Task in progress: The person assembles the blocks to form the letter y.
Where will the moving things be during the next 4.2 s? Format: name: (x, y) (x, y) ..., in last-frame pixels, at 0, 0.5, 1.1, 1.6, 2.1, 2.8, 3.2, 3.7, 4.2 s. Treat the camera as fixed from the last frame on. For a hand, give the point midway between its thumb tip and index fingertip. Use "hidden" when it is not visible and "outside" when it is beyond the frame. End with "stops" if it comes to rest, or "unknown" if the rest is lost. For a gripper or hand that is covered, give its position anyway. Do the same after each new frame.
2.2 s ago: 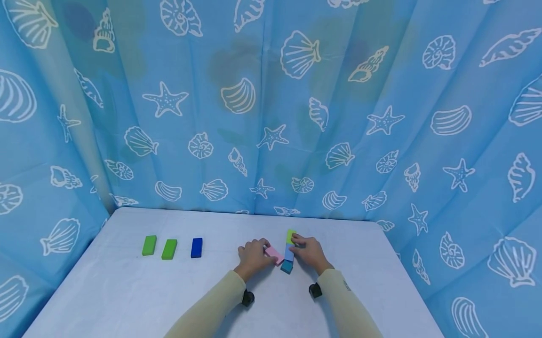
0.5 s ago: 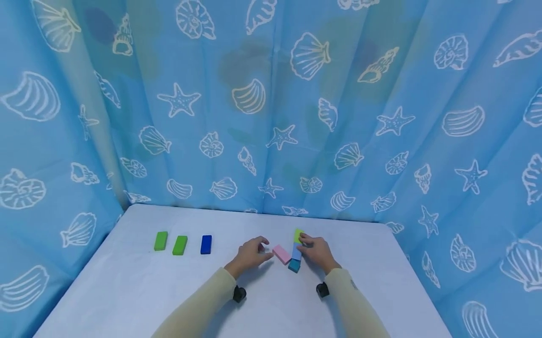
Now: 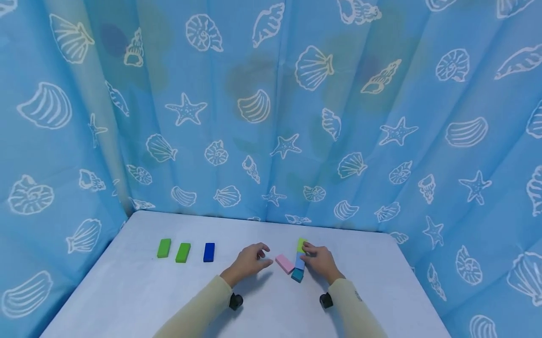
left hand: (277, 253) (257, 245) (233, 238) (226, 240) (225, 238) (222, 243) stops

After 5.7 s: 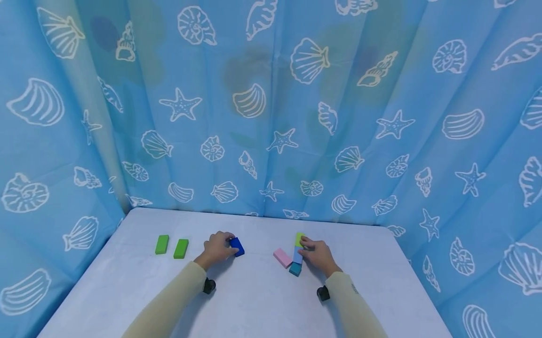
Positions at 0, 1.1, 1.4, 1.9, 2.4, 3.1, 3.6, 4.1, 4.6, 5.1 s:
dark blue block: (236, 246) (255, 244) (261, 243) (265, 243) (270, 243) stops
left hand: (244, 240) (263, 239) (267, 238) (273, 238) (277, 237) (278, 238) (278, 238) (275, 235) (263, 237) (249, 238)

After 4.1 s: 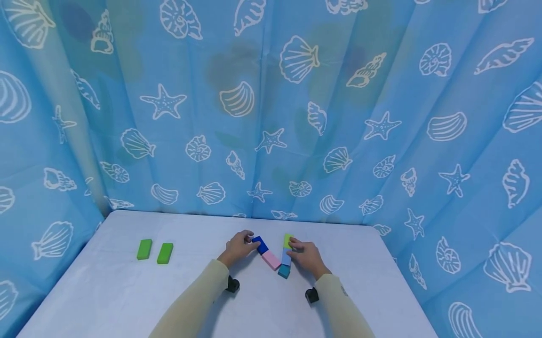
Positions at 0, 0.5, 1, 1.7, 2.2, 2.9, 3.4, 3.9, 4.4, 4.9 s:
green block: (165, 253) (165, 253) (165, 253) (165, 253) (165, 253) (165, 251) (167, 253) (170, 256) (175, 259) (179, 261)
left hand: (263, 236) (252, 239) (237, 240) (213, 241) (193, 236) (187, 242) (187, 245) (184, 248) (188, 252) (194, 255)

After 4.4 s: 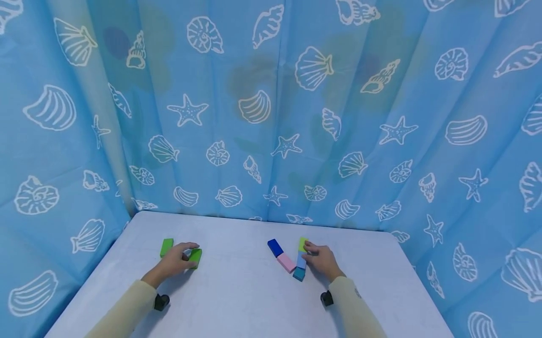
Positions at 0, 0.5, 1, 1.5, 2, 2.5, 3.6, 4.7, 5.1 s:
green block: (195, 257) (199, 259) (204, 261) (214, 266) (220, 268) (233, 277) (269, 287) (291, 289) (293, 288)
left hand: (207, 252) (212, 255) (216, 258) (226, 262) (232, 264) (245, 273) (277, 283) (297, 285) (300, 285)

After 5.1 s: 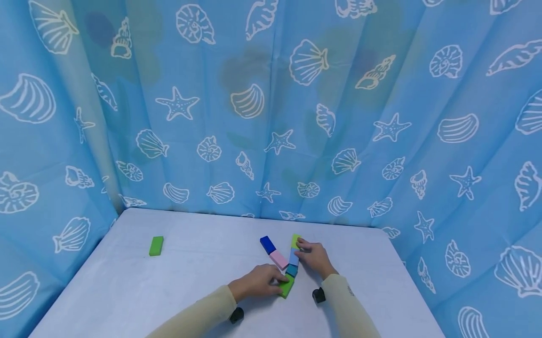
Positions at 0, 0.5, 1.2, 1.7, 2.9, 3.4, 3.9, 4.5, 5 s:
left hand: (293, 282) (294, 280) (294, 280) (294, 279) (261, 266) (249, 259) (220, 241) (195, 232) (190, 232)

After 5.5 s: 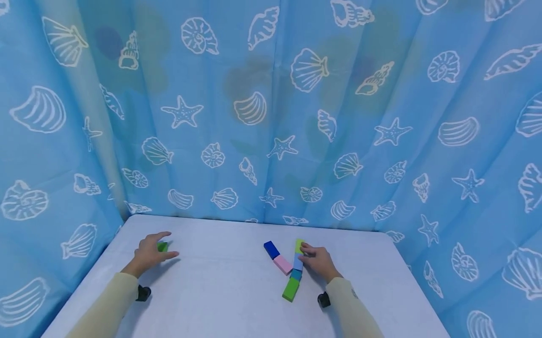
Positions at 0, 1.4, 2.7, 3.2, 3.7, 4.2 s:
green block: (163, 247) (171, 265) (214, 282) (237, 298) (264, 307) (279, 308)
left hand: (185, 241) (186, 257) (228, 277) (251, 292) (275, 304) (288, 308)

